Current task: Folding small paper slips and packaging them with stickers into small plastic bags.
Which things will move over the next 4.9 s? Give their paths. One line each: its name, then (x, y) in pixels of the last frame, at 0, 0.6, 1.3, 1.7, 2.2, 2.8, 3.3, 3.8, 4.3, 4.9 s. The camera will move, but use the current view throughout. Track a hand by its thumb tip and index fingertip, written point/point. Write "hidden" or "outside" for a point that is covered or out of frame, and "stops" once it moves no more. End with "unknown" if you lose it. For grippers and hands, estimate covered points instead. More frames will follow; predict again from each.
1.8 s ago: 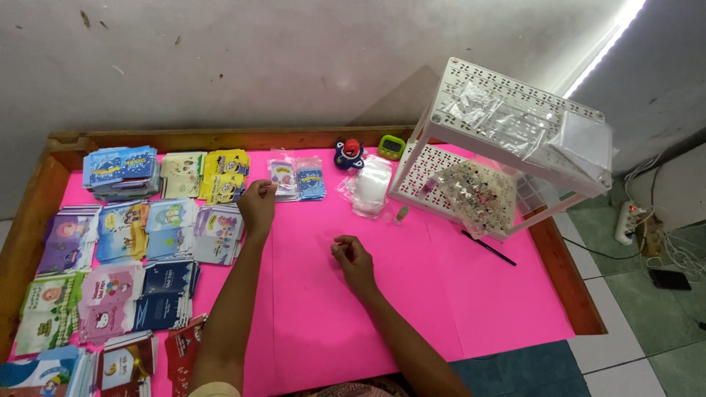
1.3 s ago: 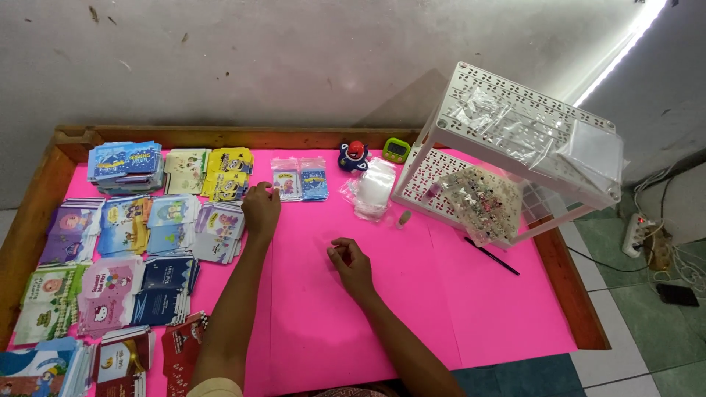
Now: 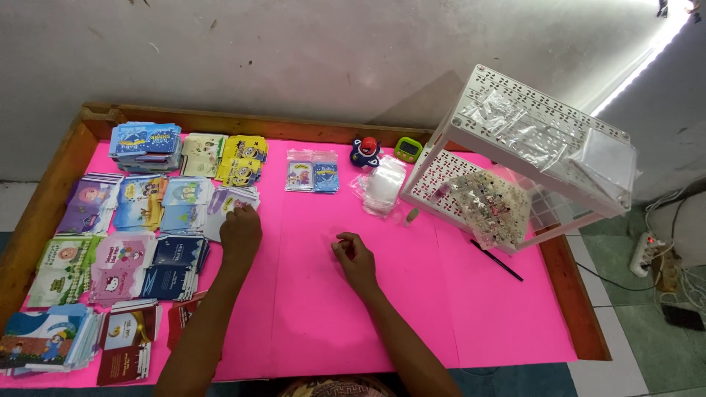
lilac and white paper envelope: (224, 214) (229, 210) (328, 251) stops
glue stick: (411, 216) (411, 216) (411, 216) (411, 216) (415, 217) (348, 234) (345, 235) stops
left hand: (254, 217)/(244, 216) (256, 210)/(245, 209) (320, 236)/(313, 222) (334, 257)/(332, 241) (341, 259)/(340, 243) (339, 254)/(345, 240) stops
right hand: (334, 245)/(337, 239) (335, 247)/(337, 240) (351, 239)/(349, 246) (393, 230)/(418, 230) (406, 217)/(411, 217) (344, 239)/(344, 234) stops

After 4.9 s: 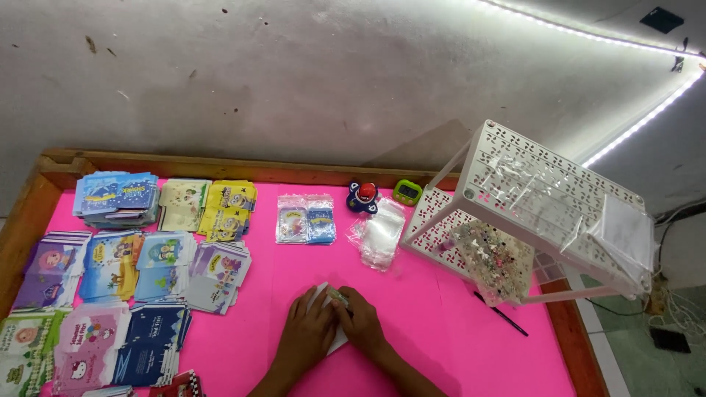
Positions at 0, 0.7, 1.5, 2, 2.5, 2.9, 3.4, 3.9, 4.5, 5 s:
glue stick: (338, 298) (351, 295) (349, 314) (343, 341) (345, 332) (339, 337) (334, 345) (351, 321) (355, 319) (340, 337)
right hand: (336, 302)/(337, 295) (345, 295)/(355, 282) (343, 315)/(347, 309) (334, 345)/(339, 336) (339, 336)/(343, 329) (330, 344)/(334, 335) (327, 350)/(329, 342) (342, 321)/(350, 314) (345, 321)/(351, 314) (333, 345)/(336, 339)

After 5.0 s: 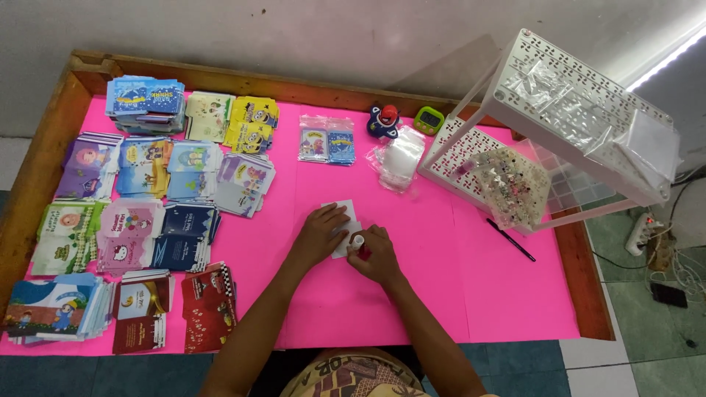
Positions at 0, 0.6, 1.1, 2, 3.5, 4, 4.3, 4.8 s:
glue stick: (356, 243) (364, 232) (369, 223) (369, 221) (351, 247) (351, 246) stops
right hand: (349, 249)/(352, 244) (356, 236)/(362, 234) (360, 223)/(366, 219) (359, 221)/(365, 218) (343, 252)/(346, 244) stops

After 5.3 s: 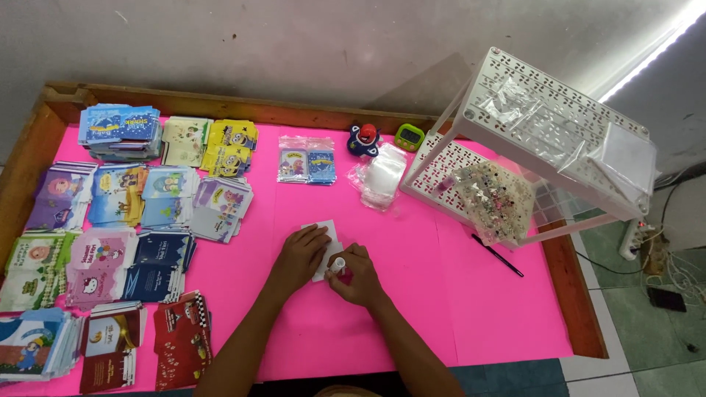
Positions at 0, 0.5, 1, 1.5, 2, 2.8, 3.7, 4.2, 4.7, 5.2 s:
glue stick: (336, 266) (342, 251) (337, 248) (341, 225) (343, 205) (335, 189) (347, 182) (336, 219) (334, 221) (367, 208)
left hand: (323, 247)/(330, 239) (323, 247)/(331, 239) (320, 243)/(328, 239) (314, 238)/(321, 235) (318, 242)/(323, 238) (319, 245)/(323, 239) (323, 245)/(325, 236) (324, 246)/(325, 237) (322, 247)/(326, 239) (335, 275)/(332, 258)
right hand: (327, 274)/(330, 267) (326, 271)/(329, 266) (329, 269)/(332, 263) (337, 245)/(343, 240) (341, 242)/(346, 239) (342, 241)/(348, 237) (342, 240)/(347, 238) (331, 259)/(338, 256) (338, 258)/(344, 256) (368, 228)/(381, 232)

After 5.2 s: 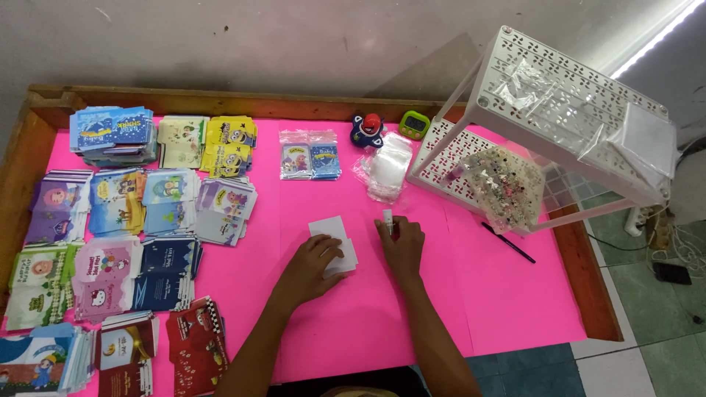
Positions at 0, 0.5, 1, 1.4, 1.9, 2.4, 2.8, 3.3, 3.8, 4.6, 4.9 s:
glue stick: (388, 222) (358, 218) (358, 218) (358, 218) (358, 218) (358, 218) (358, 218) (361, 217) (414, 206) (401, 208) (401, 208)
left hand: (345, 273)/(342, 256) (338, 263)/(339, 252) (328, 270)/(333, 249) (325, 271)/(334, 245) (320, 274)/(332, 243) (319, 272)/(332, 245) (320, 273)/(334, 246) (320, 274)/(334, 246) (320, 273)/(335, 245) (338, 267)/(334, 230) (332, 253)/(331, 236)
right hand: (376, 223)/(390, 226) (348, 253)/(355, 243) (343, 261)/(349, 258) (333, 275)/(336, 271) (327, 274)/(339, 274) (356, 264)/(367, 267) (337, 267)/(349, 273) (356, 241)/(366, 234) (401, 210)/(406, 206) (341, 262)/(361, 248) (350, 247)/(354, 241)

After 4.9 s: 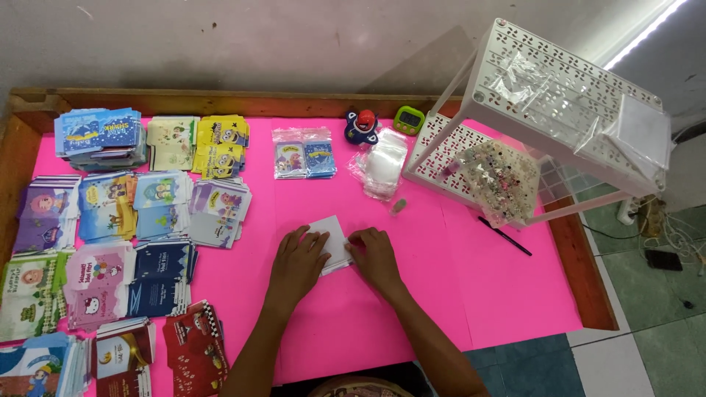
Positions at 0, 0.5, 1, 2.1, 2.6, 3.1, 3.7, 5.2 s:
lilac and white paper envelope: (329, 246) (327, 259) (330, 260) (322, 261) stops
right hand: (347, 247)/(350, 240) (336, 239)/(330, 228) (350, 249)/(345, 245) (347, 241)/(350, 248) (335, 238)/(345, 248) (344, 239)/(353, 249) (349, 238)/(360, 252) (338, 241)/(345, 254)

